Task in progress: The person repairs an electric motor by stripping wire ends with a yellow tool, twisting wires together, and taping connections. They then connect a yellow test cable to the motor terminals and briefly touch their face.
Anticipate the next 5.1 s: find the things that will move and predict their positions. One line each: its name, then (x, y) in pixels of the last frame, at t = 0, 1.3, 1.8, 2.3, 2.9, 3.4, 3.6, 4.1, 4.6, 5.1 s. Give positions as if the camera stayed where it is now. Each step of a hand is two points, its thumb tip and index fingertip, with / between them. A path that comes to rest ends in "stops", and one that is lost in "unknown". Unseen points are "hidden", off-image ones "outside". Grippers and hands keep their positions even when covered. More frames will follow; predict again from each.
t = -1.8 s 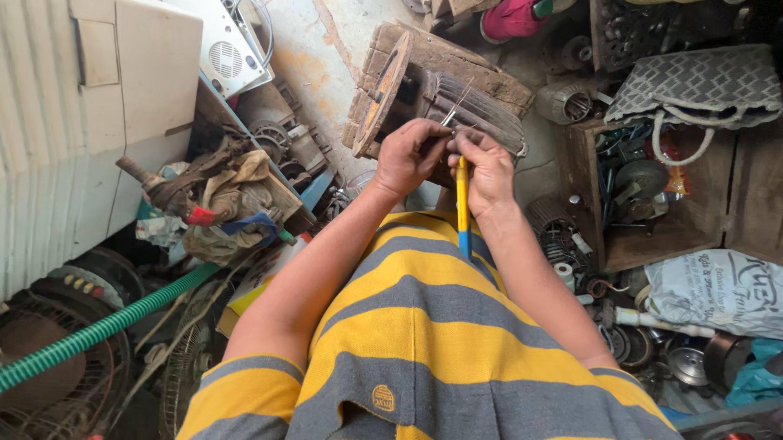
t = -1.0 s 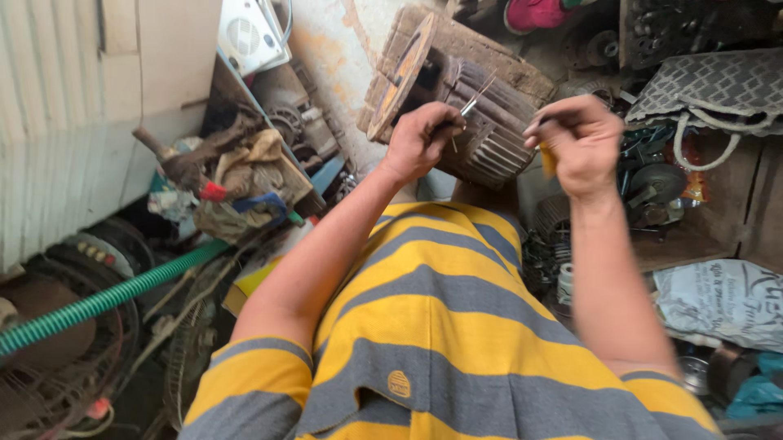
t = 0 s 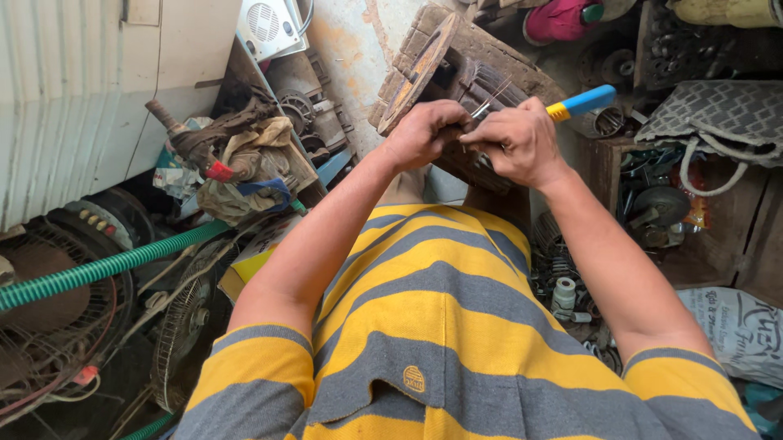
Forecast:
yellow and blue utility knife: (553, 114) (519, 191) (607, 223) (703, 257) hidden hidden hidden hidden hidden hidden
left hand: (457, 138)/(465, 127) (461, 136)/(463, 127) (401, 48)/(403, 20) (455, 122)/(455, 116) (475, 178)/(464, 183) (428, 213)/(426, 215) (439, 209)/(438, 210) (464, 198)/(459, 202) (471, 206)/(465, 205) (483, 200)/(475, 201)
right hand: (477, 145)/(468, 144) (520, 187)/(523, 174) unknown

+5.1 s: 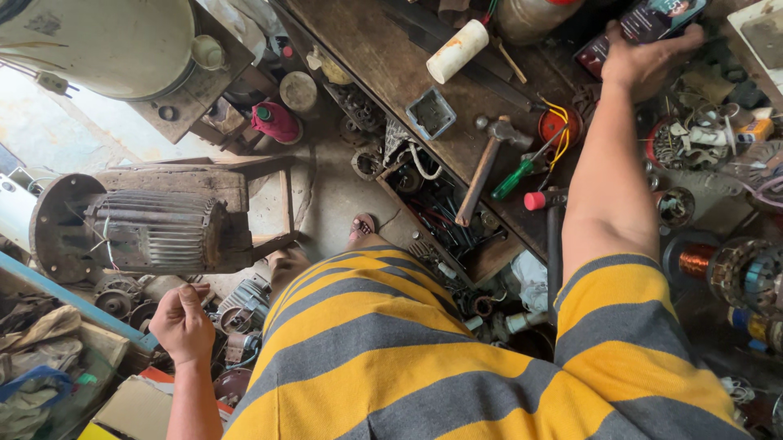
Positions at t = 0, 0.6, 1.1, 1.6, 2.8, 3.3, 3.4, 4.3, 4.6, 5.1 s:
yellow and blue utility knife: hidden (513, 191) (363, 231) (174, 258) (181, 234) (160, 246) (151, 243) (205, 278) (206, 261) (190, 201)
dark printed box: (641, 29) (621, 46) (621, 46) hidden hidden hidden hidden hidden hidden hidden
white-sleeved motor lead wire: (109, 253) (109, 253) (109, 253) (109, 253) (124, 244) (146, 240) (146, 235) (157, 230) (159, 232) (149, 244)
left hand: (188, 284)/(201, 287) (180, 289)/(194, 291) (64, 277)/(86, 276) (107, 259)/(99, 242) (139, 257)/(138, 244) (153, 248)/(147, 239) (154, 246)/(150, 238) (158, 238)/(152, 229) (156, 239)/(150, 233) (166, 245)/(164, 240)
right hand: (613, 21)/(706, 14) (507, 127)/(513, 151) (369, 186)/(355, 190) (171, 242)/(159, 218) (130, 257)/(110, 241) (137, 248)/(137, 228) (129, 246)/(131, 228) (194, 232)/(194, 231) (187, 225)/(187, 220) (157, 246)/(140, 242)

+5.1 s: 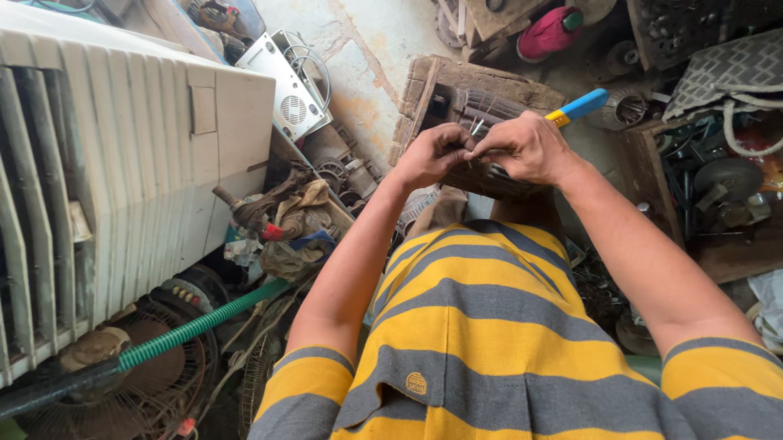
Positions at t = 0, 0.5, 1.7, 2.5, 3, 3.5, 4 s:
yellow and blue utility knife: (553, 120) (566, 123) (552, 141) (489, 158) (501, 203) (546, 194) (574, 216)
left hand: (471, 156)/(472, 150) (471, 157)/(471, 151) (467, 155)/(468, 149) (467, 147)/(466, 142) (473, 147)/(474, 140) (450, 134)/(449, 129) (462, 179)/(467, 163)
right hand: (486, 158)/(476, 151) (500, 160)/(490, 146) (490, 156)/(480, 144) (465, 150)/(480, 134) (487, 159)/(491, 147) (541, 156)/(546, 145) (567, 178)/(569, 168)

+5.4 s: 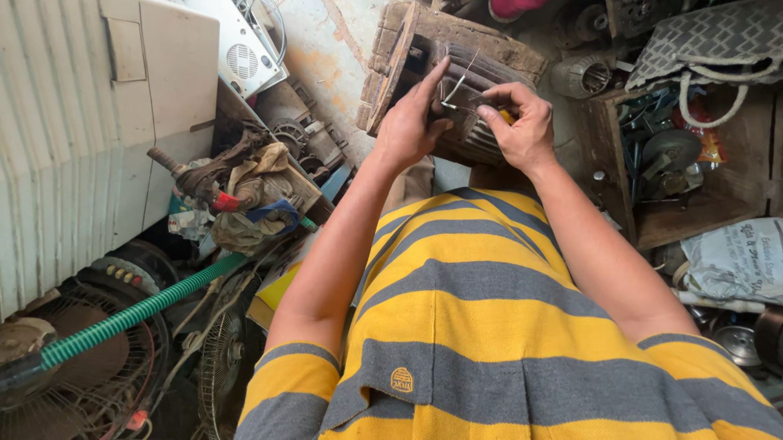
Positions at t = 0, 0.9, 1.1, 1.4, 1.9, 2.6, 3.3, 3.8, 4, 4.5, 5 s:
yellow and blue utility knife: (505, 116) (483, 117) (493, 130) (498, 135) (478, 168) (469, 164) (471, 156) (532, 96) (514, 83) (519, 89) (529, 96)
white-sleeved motor lead wire: (453, 106) (444, 110) (453, 118) (450, 114) (461, 101) (457, 102) (444, 105) (440, 117) (440, 122) (440, 124) (450, 127)
left hand: (447, 128)/(444, 58) (446, 116)/(446, 103) (445, 119)/(446, 109) (447, 116)/(446, 108) (456, 106)/(454, 97) (454, 109)/(451, 100) (443, 110)/(442, 99) (438, 120)/(440, 110) stops
right hand: (482, 109)/(486, 97) (452, 128)/(455, 108) (457, 130)/(469, 111) (466, 127)/(482, 112) (471, 114)/(470, 106) (460, 111)/(460, 101) (451, 113)/(448, 102) (470, 131)/(457, 119) (454, 131)/(443, 125) (455, 128)/(441, 121) (479, 130)/(461, 119)

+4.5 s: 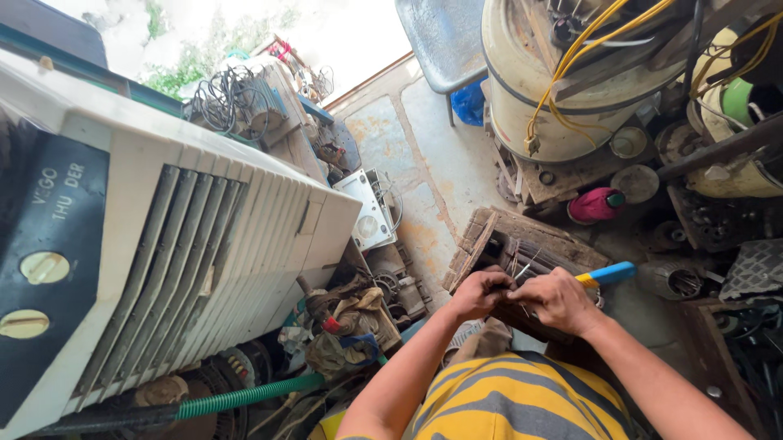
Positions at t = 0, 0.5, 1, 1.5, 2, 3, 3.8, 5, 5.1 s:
yellow and blue utility knife: (582, 280) (589, 287) (581, 258) (558, 308) (564, 362) (595, 332) (536, 341) (614, 281) (594, 281)
white-sleeved motor lead wire: (513, 297) (520, 301) (519, 289) (530, 304) (536, 284) (542, 282) (542, 282) (536, 299) (531, 295)
left hand: (510, 296)/(515, 289) (512, 297)/(515, 290) (513, 298)/(518, 289) (520, 298)/(521, 293) (524, 288)/(523, 281) (522, 287)/(521, 280) (523, 288)/(522, 281) stops
right hand: (525, 303)/(512, 294) (545, 308)/(528, 295) (527, 299)/(517, 295) (535, 306)/(543, 289) (562, 316)/(562, 308) (596, 284)/(597, 280) (539, 298)/(541, 289) (562, 304)/(555, 296) (541, 299)/(532, 290)

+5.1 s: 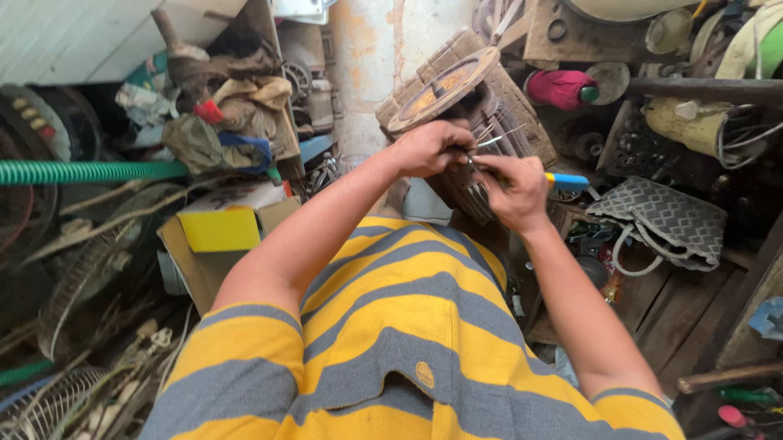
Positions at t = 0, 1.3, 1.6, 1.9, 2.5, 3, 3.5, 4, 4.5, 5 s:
yellow and blue utility knife: (543, 178) (555, 144) (543, 149) (521, 193) (493, 190) (487, 196) (482, 185) (441, 194) (459, 197) hidden
white-sleeved motor lead wire: (472, 166) (471, 165) (467, 170) (475, 174) (464, 161) (452, 149) (457, 149) (460, 141) (463, 152) (462, 161)
left hand: (460, 159)/(469, 154) (460, 164)/(471, 158) (456, 163)/(469, 157) (462, 167)/(467, 160) (457, 161)/(459, 156) (446, 148)/(447, 146) (450, 148)/(451, 143) (450, 143)/(454, 140) (452, 149)/(452, 147) (453, 154)/(456, 150)
right hand: (480, 174)/(478, 163) (490, 169)/(477, 157) (478, 176)/(470, 161) (503, 184)/(524, 170) (477, 178)/(499, 168) (474, 175)/(492, 169) (470, 173)/(487, 162) (454, 150)/(461, 142) (468, 177)/(477, 166) (501, 192)/(501, 183)

